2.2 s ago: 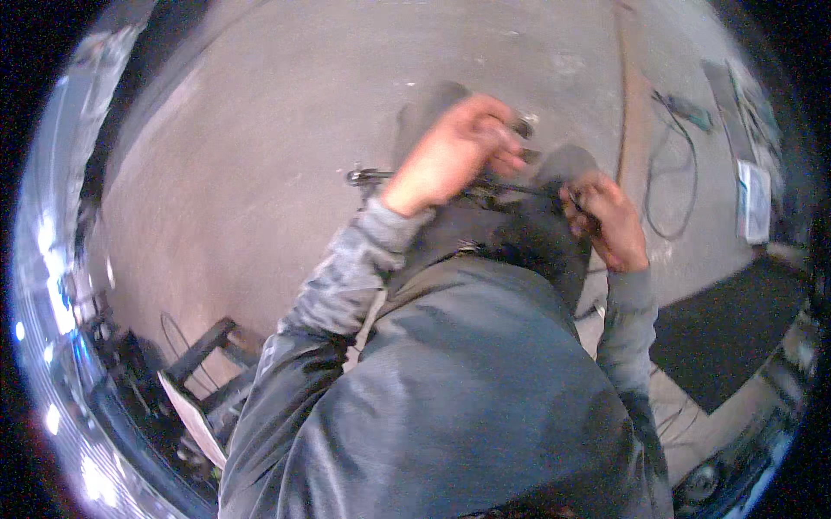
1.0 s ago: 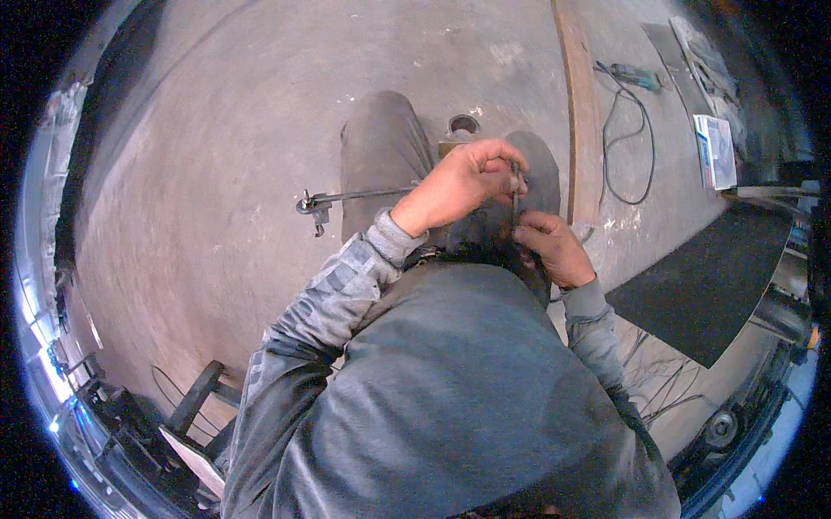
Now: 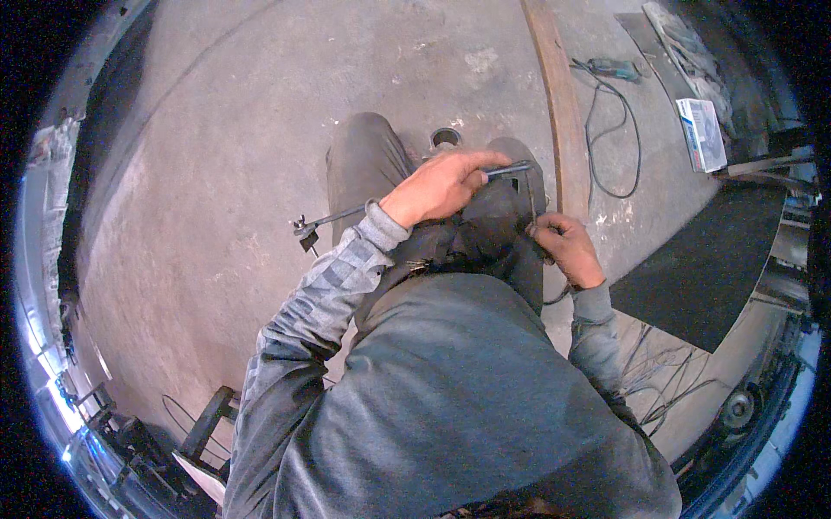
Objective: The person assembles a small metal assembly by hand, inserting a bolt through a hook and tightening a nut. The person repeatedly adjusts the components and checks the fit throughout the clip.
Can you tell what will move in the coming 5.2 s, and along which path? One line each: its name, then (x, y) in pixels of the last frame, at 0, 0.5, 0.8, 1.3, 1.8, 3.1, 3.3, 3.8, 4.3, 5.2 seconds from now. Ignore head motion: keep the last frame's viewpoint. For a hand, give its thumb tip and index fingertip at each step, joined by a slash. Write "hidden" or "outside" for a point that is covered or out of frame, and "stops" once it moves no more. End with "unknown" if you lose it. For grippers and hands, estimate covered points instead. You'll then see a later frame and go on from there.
dark metal rod with looped ends: (415, 193) (408, 190) (408, 195) (405, 191) (398, 192) (434, 174) (429, 181) (375, 200) (385, 199) (381, 194)
long metal hook bolt: (532, 206) (519, 199) (524, 185) (520, 176) (513, 173) (490, 187) (488, 186) (476, 180) (478, 198) (484, 172)
left hand: (487, 179)/(507, 161) (475, 171)/(494, 155) (474, 180)/(497, 157) (475, 179)/(498, 148) (488, 181)/(500, 138) (461, 182)/(474, 137) (461, 201)/(478, 149) (472, 195)/(466, 148) (468, 188)/(469, 160) (481, 188)/(472, 161)
right hand: (533, 231)/(533, 235) (519, 220)/(521, 231) (520, 208)/(523, 219) (521, 201)/(523, 211) (509, 200)/(513, 209) (482, 223)/(489, 228) (482, 222)/(487, 222) (465, 221)/(459, 207) (473, 231)/(465, 225) (482, 215)/(471, 208)

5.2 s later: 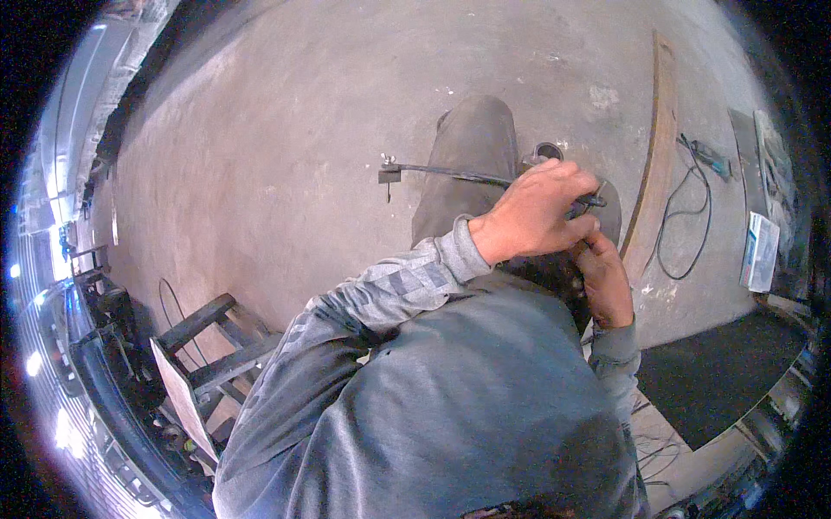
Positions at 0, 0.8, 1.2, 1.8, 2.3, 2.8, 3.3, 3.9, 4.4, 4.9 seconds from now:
long metal hook bolt: (591, 204) (589, 206) (588, 208) hidden hidden hidden (563, 228) (562, 227) (552, 230) (551, 233)
silver wing nut: hidden (624, 218) hidden hidden hidden hidden (622, 197) (621, 192) (584, 188) (585, 192)
small dark metal bracket plate: hidden (599, 191) (593, 193) (588, 196) (585, 204) (584, 207) (582, 198) (579, 202) (571, 209) (572, 209)
left hand: (586, 217)/(587, 189) (577, 222)/(586, 196) (577, 227)/(583, 204) (576, 229)/(579, 205) (581, 234)/(587, 190) (581, 236)/(589, 196) (581, 222)/(584, 183) (579, 226)/(580, 191) (571, 233)/(574, 198) (567, 231)/(571, 197)
right hand: (572, 240)/(562, 230) (622, 195)/(611, 185) (605, 185)/(596, 182) (595, 192)/(595, 193) (599, 195)/(601, 203) (601, 193)/(603, 206) (630, 196)/(618, 177) (620, 200)/(610, 175) (595, 192)/(581, 167) (595, 197)/(582, 175)

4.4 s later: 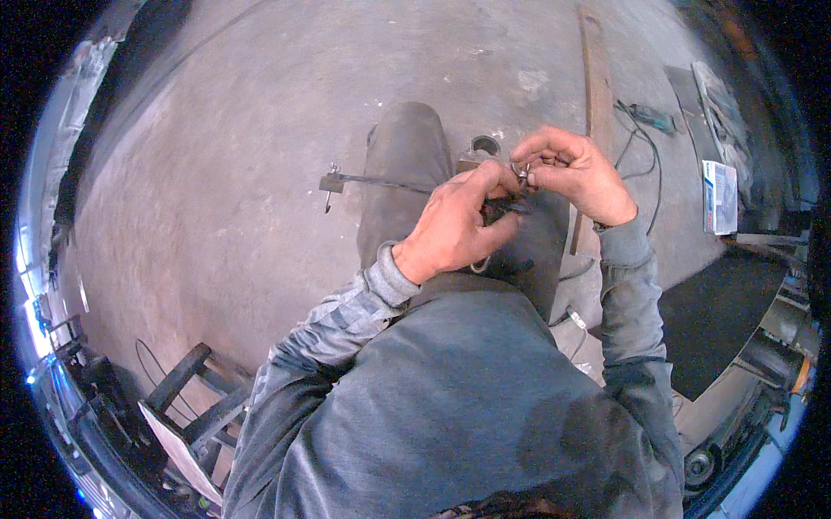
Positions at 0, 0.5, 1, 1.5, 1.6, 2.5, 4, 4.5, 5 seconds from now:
dark metal rod with looped ends: (426, 192) (425, 190) (424, 189) (414, 190) (411, 191) (403, 187) stops
long metal hook bolt: (496, 221) (496, 224) (495, 222) (478, 230) (475, 230) (460, 244) stops
silver wing nut: (522, 174) (523, 177) (526, 173) (517, 180) (514, 181) (504, 176) (505, 174) (508, 180) (509, 172)
left hand: (516, 220)/(513, 186) (512, 219)/(510, 185) (510, 214)/(509, 182) (497, 222)/(499, 191) (494, 224)/(496, 193) (484, 213)/(488, 189) stops
right hand: (534, 176)/(516, 154) (535, 180)/(517, 161) (538, 178)/(518, 160) (536, 184)/(518, 171) (529, 182)/(515, 170) (526, 166)/(503, 168) (511, 170)/(504, 159) (504, 162)/(497, 173) (519, 166)/(514, 162)

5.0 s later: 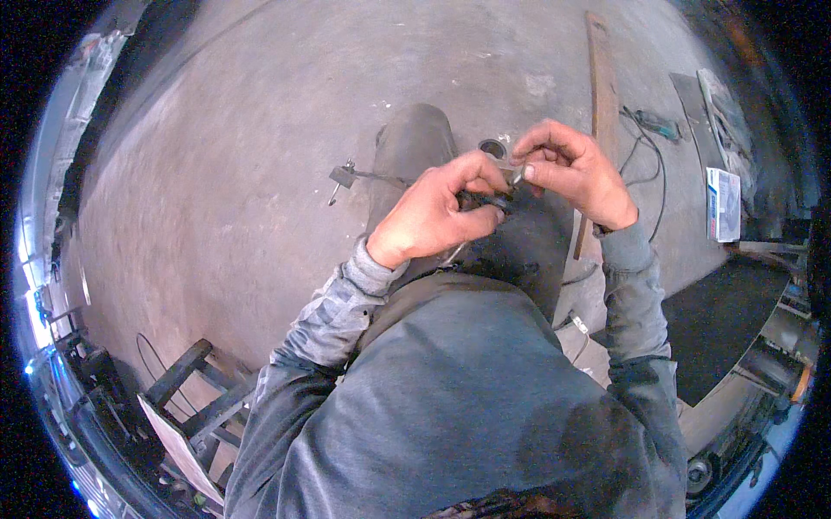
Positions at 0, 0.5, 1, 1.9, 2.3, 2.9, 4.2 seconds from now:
dark metal rod with looped ends: (409, 184) (402, 184) (406, 184) (399, 181) (402, 181) (406, 181) (363, 136)
left hand: (492, 219)/(496, 194) (487, 214)/(491, 191) (488, 217)/(493, 194) (481, 211)/(487, 187) (490, 209)/(487, 187) (494, 204)/(495, 179) (347, 104)/(350, 82)
right hand: (525, 169)/(521, 165) (524, 181)/(521, 184) (506, 166)/(502, 174) (516, 182)/(510, 181) (505, 163)/(499, 157) (526, 163)/(522, 176) (390, 91)/(394, 90)

